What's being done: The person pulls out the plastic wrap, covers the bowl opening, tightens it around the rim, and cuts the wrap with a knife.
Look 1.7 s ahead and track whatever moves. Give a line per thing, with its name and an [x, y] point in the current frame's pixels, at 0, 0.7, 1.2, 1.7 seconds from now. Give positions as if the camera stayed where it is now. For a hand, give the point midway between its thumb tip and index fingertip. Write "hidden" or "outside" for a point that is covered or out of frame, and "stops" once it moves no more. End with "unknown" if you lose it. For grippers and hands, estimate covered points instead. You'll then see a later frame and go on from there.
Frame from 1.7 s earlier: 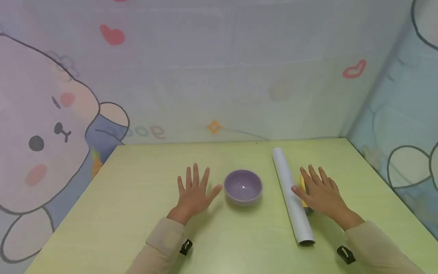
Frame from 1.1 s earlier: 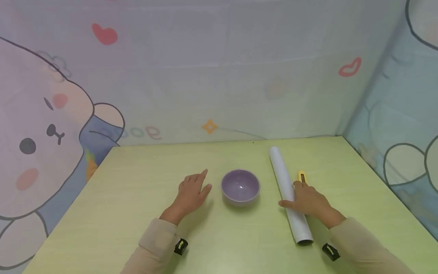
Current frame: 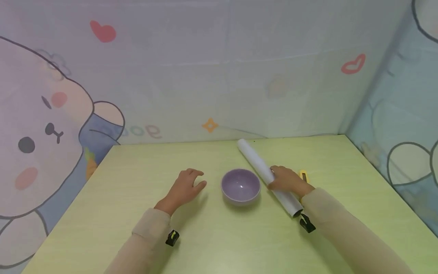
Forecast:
white roll of plastic wrap: [268, 177] [251, 166] [245, 169] [245, 169]
right hand: [265, 176] [253, 167] [250, 166] [262, 168]

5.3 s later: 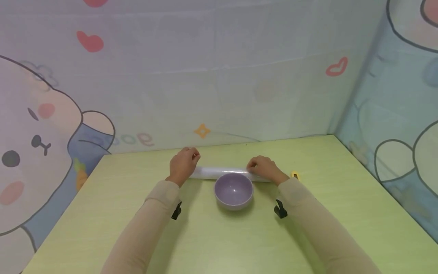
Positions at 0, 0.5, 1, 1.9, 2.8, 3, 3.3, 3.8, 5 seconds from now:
left hand: [200, 156] [197, 156] [197, 156] [196, 153] [195, 148] [196, 149] [195, 148] [193, 142] [193, 133]
right hand: [245, 167] [244, 164] [255, 167] [255, 159] [254, 155] [255, 155] [254, 153] [254, 146] [256, 139]

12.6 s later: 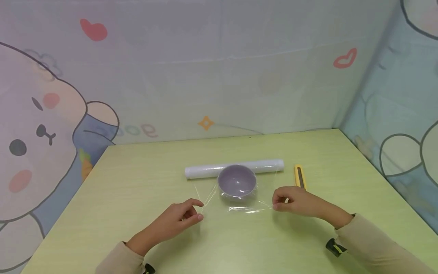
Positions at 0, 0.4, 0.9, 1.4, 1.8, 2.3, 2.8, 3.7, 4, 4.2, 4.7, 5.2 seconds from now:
left hand: [203, 207] [205, 204] [207, 204] [207, 202] [207, 195] [211, 190] [216, 186] [223, 186] [231, 185] [231, 185] [228, 186] [232, 182]
right hand: [269, 202] [268, 202] [263, 195] [259, 195] [262, 194] [259, 188] [255, 185] [251, 182] [246, 185] [244, 184] [241, 185] [246, 184]

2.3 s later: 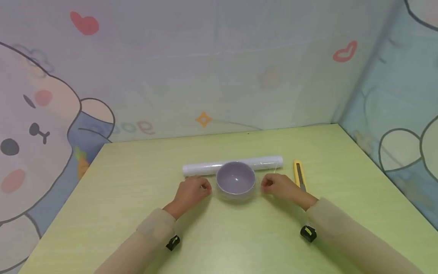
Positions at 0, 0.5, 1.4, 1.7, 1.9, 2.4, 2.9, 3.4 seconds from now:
left hand: [210, 187] [214, 183] [221, 183] [230, 183] [230, 182] [226, 183] [231, 180] [233, 180]
right hand: [258, 185] [254, 182] [250, 179] [244, 183] [242, 181] [239, 182] [244, 181] [242, 186]

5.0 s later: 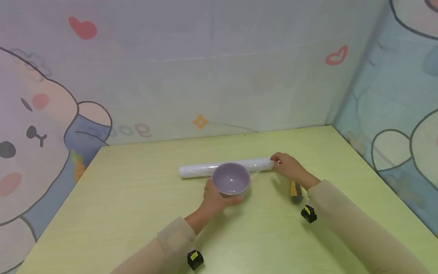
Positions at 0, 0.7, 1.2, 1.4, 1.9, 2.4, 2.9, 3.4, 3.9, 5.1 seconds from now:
white roll of plastic wrap: [229, 167] [230, 168] [237, 165] [239, 165] [243, 168] [244, 169] [244, 169] [250, 173] [258, 180] [260, 183]
purple bowl: [231, 180] [229, 180] [226, 181] [224, 181] [220, 182] stops
left hand: [224, 184] [222, 183] [221, 182] [220, 182] [207, 179] [205, 179] [211, 181] stops
right hand: [266, 163] [265, 165] [272, 169] [273, 173] [272, 181] [270, 188] [251, 168] [256, 177] [259, 184] [254, 173]

